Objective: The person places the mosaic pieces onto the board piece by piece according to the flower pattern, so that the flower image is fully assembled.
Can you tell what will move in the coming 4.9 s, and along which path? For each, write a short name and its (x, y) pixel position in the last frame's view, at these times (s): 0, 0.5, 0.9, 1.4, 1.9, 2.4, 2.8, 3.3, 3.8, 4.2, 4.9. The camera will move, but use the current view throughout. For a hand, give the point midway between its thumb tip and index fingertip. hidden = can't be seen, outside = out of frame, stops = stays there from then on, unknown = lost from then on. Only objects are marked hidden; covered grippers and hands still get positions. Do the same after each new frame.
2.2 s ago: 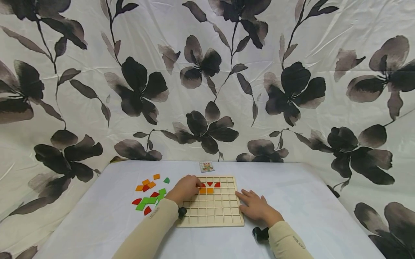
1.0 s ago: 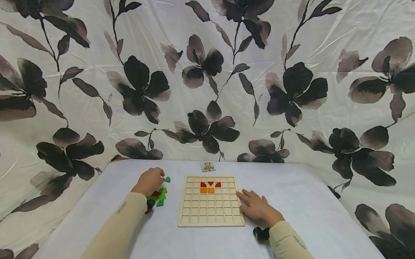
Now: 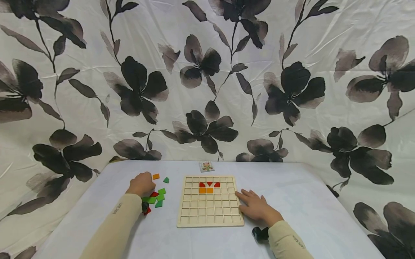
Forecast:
orange square tile: hidden hidden (165, 182) (178, 183) (191, 185) (203, 188) (212, 190) (217, 190) stops
left hand: (146, 184) (149, 184) (160, 183) (172, 184) (187, 186) (198, 189) (205, 189) (210, 189) (211, 190) (210, 188) (180, 181)

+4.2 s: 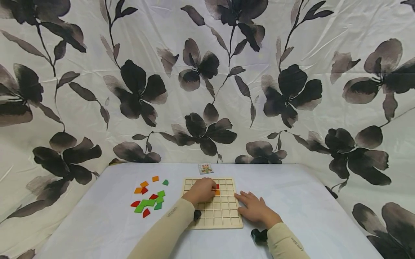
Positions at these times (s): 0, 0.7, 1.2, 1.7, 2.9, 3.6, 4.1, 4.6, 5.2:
orange square tile: (138, 190) (138, 190) hidden hidden hidden (165, 190) (187, 193) (203, 196) (209, 198)
left hand: (209, 190) (179, 183) (156, 183) (138, 187) (131, 192) (161, 191) (182, 195) (197, 197) (202, 198)

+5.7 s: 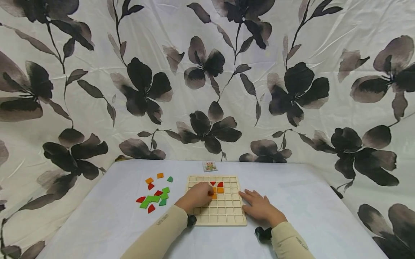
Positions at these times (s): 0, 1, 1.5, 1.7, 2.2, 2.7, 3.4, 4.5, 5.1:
dark green quarter-circle tile: (163, 202) (165, 201) (166, 200) (166, 201) (179, 198) (202, 193) (218, 194) (223, 195) (224, 196)
left hand: (206, 196) (158, 201) (160, 201) (161, 201) (173, 196) (196, 191) (210, 191) (218, 192) (217, 195)

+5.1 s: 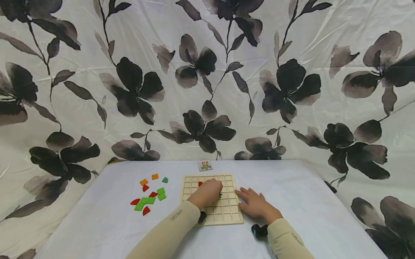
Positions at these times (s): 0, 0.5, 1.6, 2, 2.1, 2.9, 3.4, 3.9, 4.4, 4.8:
dark green quarter-circle tile: (165, 180) (165, 180) (165, 180) (165, 180) (165, 180) hidden hidden (174, 182) (184, 188) (191, 192)
left hand: (213, 194) (215, 195) (211, 195) (193, 187) (186, 184) (161, 180) (163, 182) (169, 182) (180, 188) (186, 193)

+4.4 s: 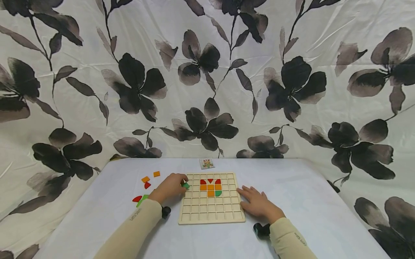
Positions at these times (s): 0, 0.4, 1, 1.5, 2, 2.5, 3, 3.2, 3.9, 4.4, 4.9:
dark green quarter-circle tile: (186, 186) (193, 190) (202, 194) stops
left hand: (181, 186) (188, 191) (196, 194) (198, 193) (198, 193) (198, 192) (188, 187) (180, 185) (149, 177) (142, 179) (142, 181)

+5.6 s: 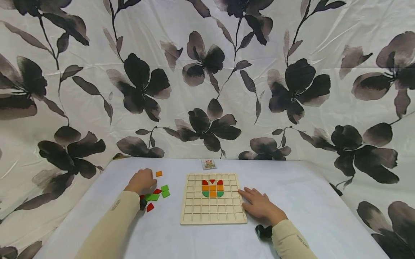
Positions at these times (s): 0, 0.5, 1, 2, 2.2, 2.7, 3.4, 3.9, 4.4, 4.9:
light green square tile: (165, 188) (166, 187) (166, 185) (199, 191) (205, 195) (213, 200) stops
left hand: (149, 181) (160, 186) (160, 185) (194, 192) (200, 195) (208, 199) (208, 201) (195, 194) (170, 186) (154, 189)

